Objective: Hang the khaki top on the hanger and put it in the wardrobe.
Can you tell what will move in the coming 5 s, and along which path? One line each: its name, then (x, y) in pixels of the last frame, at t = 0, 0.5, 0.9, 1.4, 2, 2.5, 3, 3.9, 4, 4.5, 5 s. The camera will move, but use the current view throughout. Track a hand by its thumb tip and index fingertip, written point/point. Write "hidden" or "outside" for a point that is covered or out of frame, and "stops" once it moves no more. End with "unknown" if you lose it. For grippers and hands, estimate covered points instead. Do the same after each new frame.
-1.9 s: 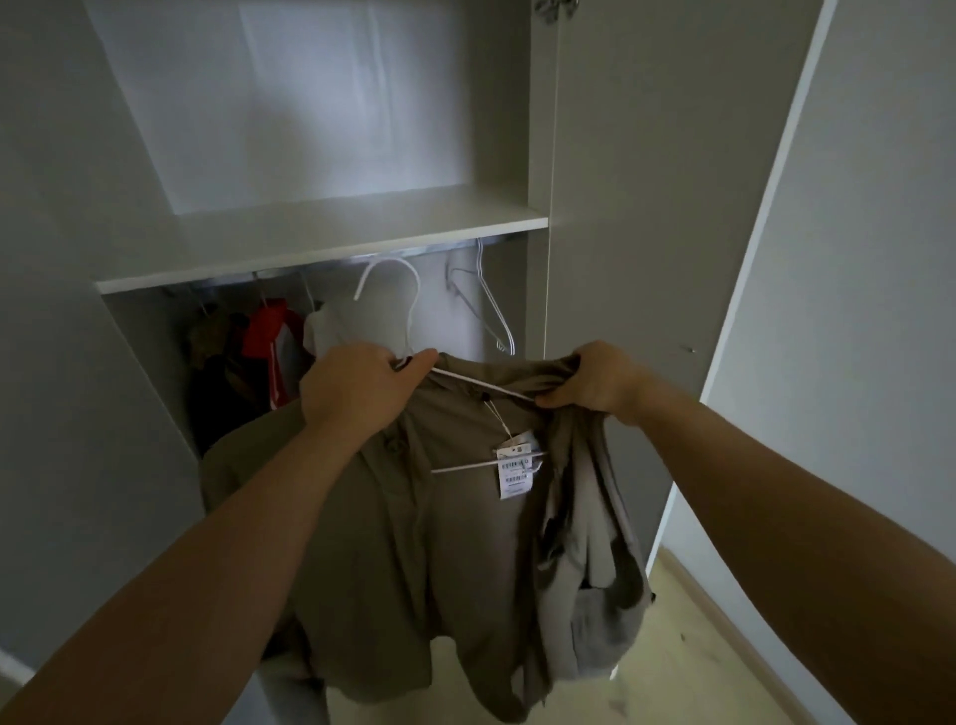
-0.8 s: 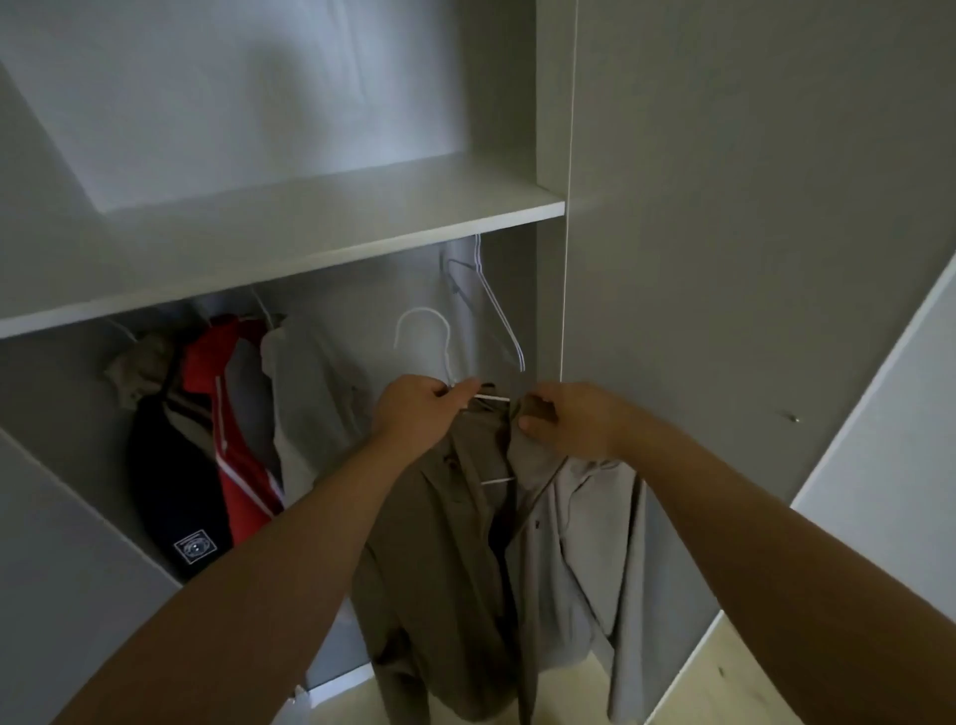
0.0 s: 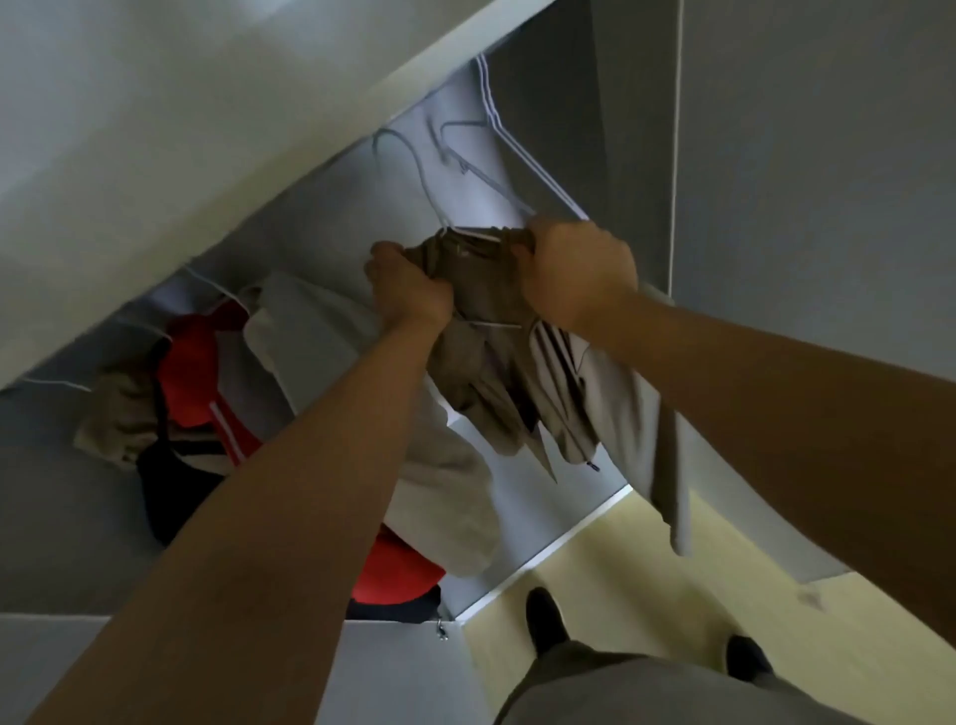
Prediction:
khaki zip-up jacket: (523, 351) (473, 299) (485, 299) (482, 281) (503, 326) (531, 366) (529, 371) (536, 361) (534, 360) (538, 348) (535, 352)
white wire hanger: (460, 239) (411, 175) (432, 187) (436, 184) hidden hidden hidden hidden hidden hidden hidden
left hand: (430, 278)/(402, 257) (404, 262)/(400, 265) (439, 287)/(425, 289) (449, 299)/(436, 292) (501, 445)/(511, 437) (526, 419)/(530, 421) (532, 413)/(534, 420) (518, 421)/(518, 419) (520, 418)/(520, 418) (536, 423)/(534, 419) (535, 421)/(532, 419)
right hand: (518, 243)/(536, 247) (453, 188)/(473, 186) (472, 198)/(488, 188) (500, 250)/(526, 210) (549, 413)/(552, 394) (554, 416)/(546, 415) (541, 436)/(539, 437) (543, 425)/(543, 425) (542, 425)/(542, 425) (552, 416)/(552, 417) (550, 420)/(550, 422)

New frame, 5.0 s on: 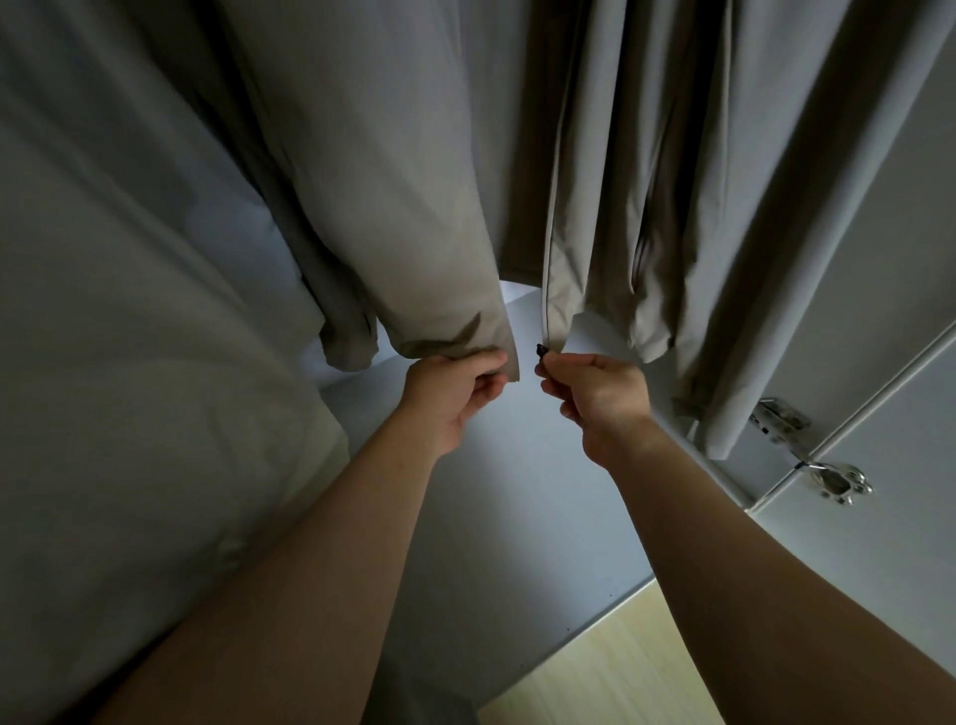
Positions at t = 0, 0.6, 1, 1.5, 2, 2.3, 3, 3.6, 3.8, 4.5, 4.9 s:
khaki zip-up jacket: (538, 164) (505, 154) (497, 148) (506, 140) (501, 130) (497, 133) (495, 143) (490, 149) (488, 151) (498, 150) (505, 165)
left hand: (505, 357)/(497, 356) (491, 329)/(485, 324) (488, 325)/(482, 317) (487, 323)/(475, 312) (487, 321)/(471, 307) (481, 321)/(470, 313) (462, 324)/(472, 323) (472, 345)/(469, 326) (474, 344)/(477, 332) (472, 327)/(483, 325) (482, 336)/(478, 338)
right hand: (546, 360)/(545, 365) (516, 353)/(512, 359) (508, 353)/(504, 359) (514, 348)/(511, 354) (502, 347)/(502, 352) (505, 346)/(500, 351) (499, 354)/(492, 357) (481, 353)/(479, 334) (497, 337)/(483, 336) (501, 331)/(490, 337) (491, 365)/(483, 365)

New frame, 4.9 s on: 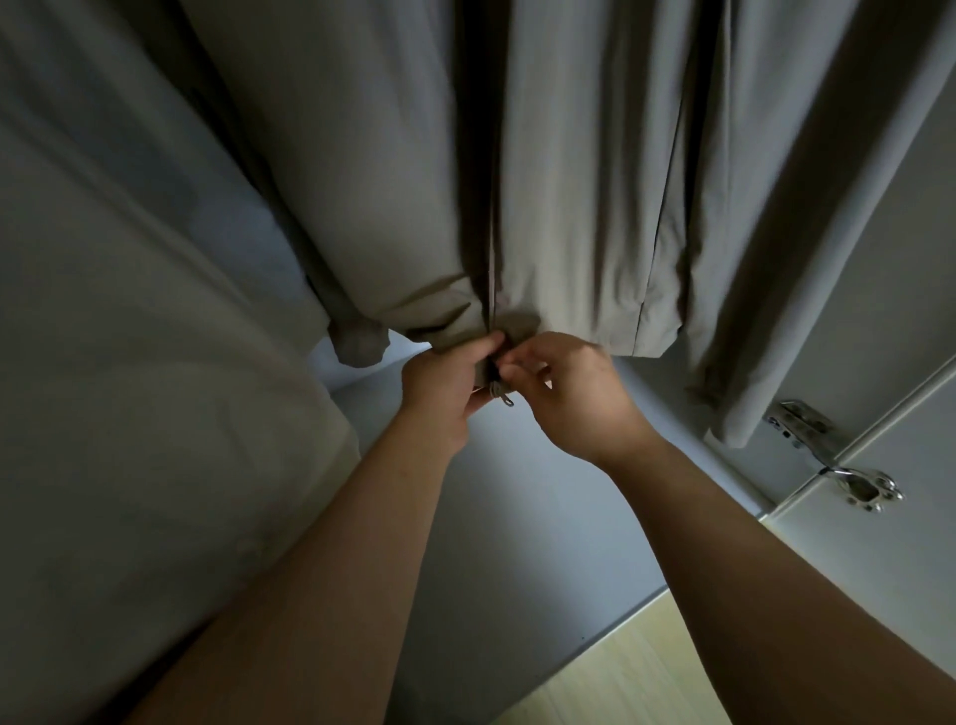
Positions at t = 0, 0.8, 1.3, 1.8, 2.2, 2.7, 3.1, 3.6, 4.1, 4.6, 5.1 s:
khaki zip-up jacket: (523, 164) (533, 184) (538, 182) (537, 170) (528, 169) (526, 170) (535, 164) (542, 162) (541, 155) (547, 153) (490, 81)
left hand: (500, 337)/(495, 339) (518, 331)/(505, 338) (510, 322)/(515, 326) (508, 340)/(509, 341) (505, 333)/(508, 331) (501, 333)/(504, 332) (514, 342)/(500, 354) (517, 360)/(501, 375) (521, 373)/(517, 388) (549, 356)/(534, 367) (526, 314)/(457, 323)
right hand: (510, 367)/(501, 367) (518, 375)/(527, 395) (525, 361)/(525, 389) (532, 346)/(530, 359) (534, 343)/(527, 351) (529, 345)/(521, 353) (530, 351)/(524, 360) (536, 357)/(527, 380) (540, 342)/(528, 361) (537, 278)/(527, 321) (537, 167)/(522, 227)

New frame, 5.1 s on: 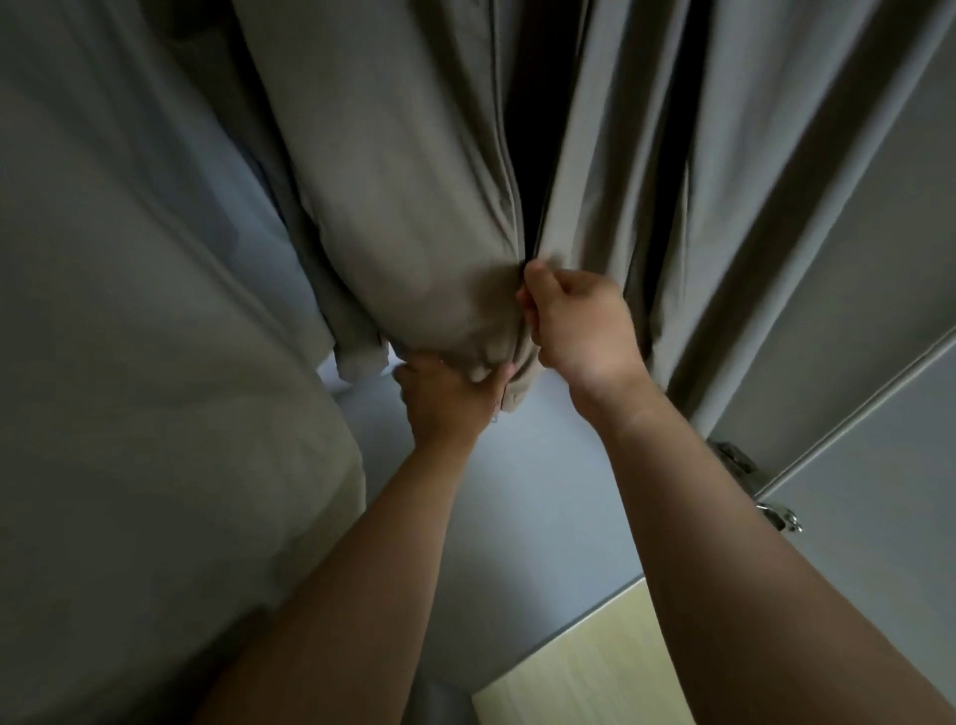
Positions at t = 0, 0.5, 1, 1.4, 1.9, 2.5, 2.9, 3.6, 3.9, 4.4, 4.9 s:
khaki zip-up jacket: (500, 179) (513, 121) outside outside outside outside outside outside outside outside outside
left hand: (513, 362)/(451, 362) (529, 298)/(512, 319) (540, 170)/(522, 201) (559, 15)/(534, 82) outside unknown
right hand: (534, 259)/(519, 309) (548, 149)/(536, 211) outside/(553, 17) outside unknown

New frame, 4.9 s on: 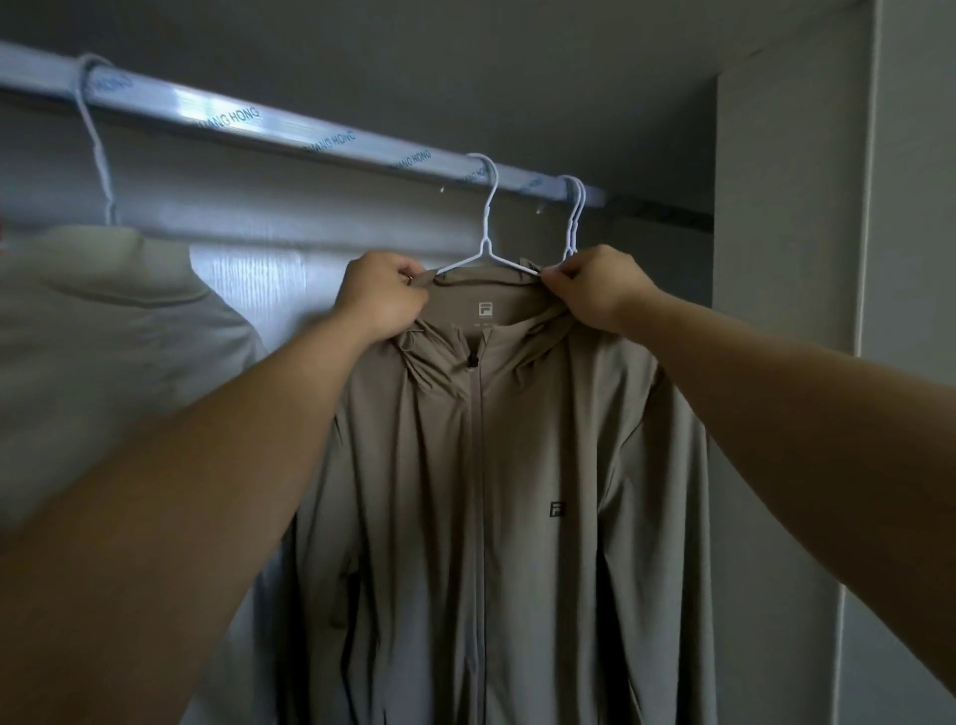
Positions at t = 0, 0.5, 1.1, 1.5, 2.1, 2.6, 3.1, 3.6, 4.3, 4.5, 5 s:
khaki zip-up jacket: (493, 501) (510, 494) (506, 509) (491, 514) (496, 521) (506, 535) (382, 585) (323, 400) stops
white wire hanger: (487, 259) (487, 259) (487, 259) (487, 259) (479, 259) (446, 252) (282, 176) (284, 236) (284, 236) (284, 236) hidden
white wire hanger: (569, 244) (569, 244) (569, 244) (569, 244) (569, 244) (569, 244) (569, 244) (669, 299) (702, 264) (704, 290) outside
left hand: (420, 292)/(429, 283) (384, 258)/(380, 274) (407, 269)/(375, 302) (417, 267)/(369, 289) (449, 259)/(452, 251) (427, 229)/(431, 249) (293, 218)/(279, 174) (599, 272)/(596, 302) (629, 219)/(640, 230) (622, 233)/(632, 246) (777, 302)/(794, 294)
right hand: (544, 269)/(551, 292) (544, 247)/(563, 269) (582, 286)/(590, 309) (578, 303)/(583, 309) (585, 295)/(576, 302) (524, 314)/(527, 340) (446, 275)/(460, 332) (704, 299)/(697, 292) (719, 287)/(702, 262) (734, 311)/(719, 282) outside

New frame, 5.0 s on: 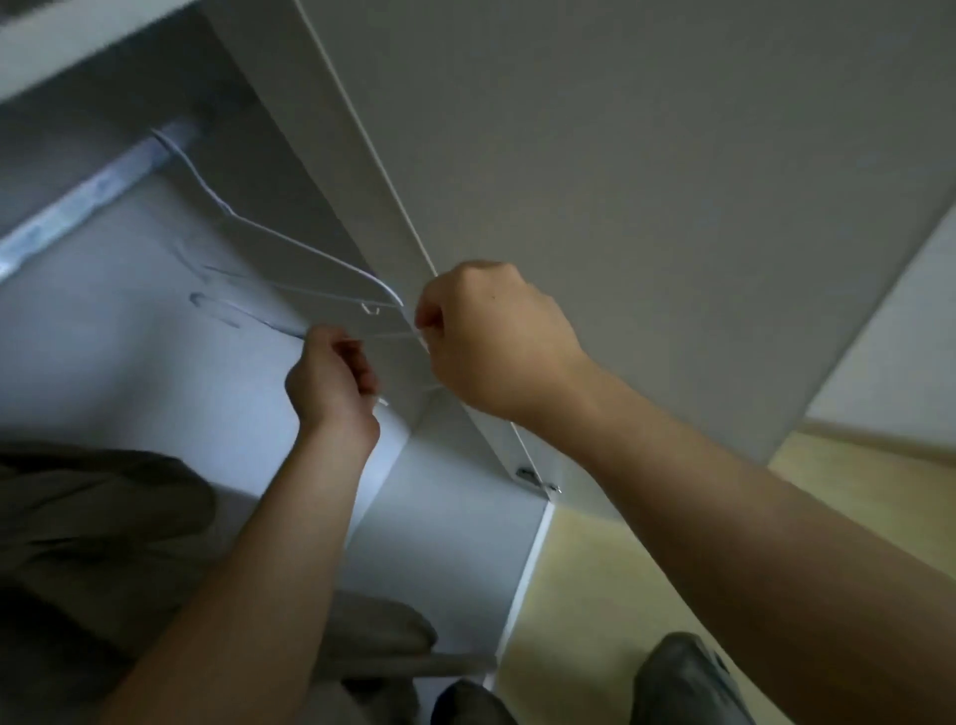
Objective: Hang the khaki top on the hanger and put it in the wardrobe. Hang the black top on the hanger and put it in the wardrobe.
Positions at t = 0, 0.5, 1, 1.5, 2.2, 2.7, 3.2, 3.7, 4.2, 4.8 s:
white wire hanger: (366, 344) outside hidden hidden hidden hidden hidden hidden hidden hidden
left hand: (352, 341)/(351, 352) (803, 435)/(807, 485) unknown
right hand: (452, 328)/(429, 323) outside unknown

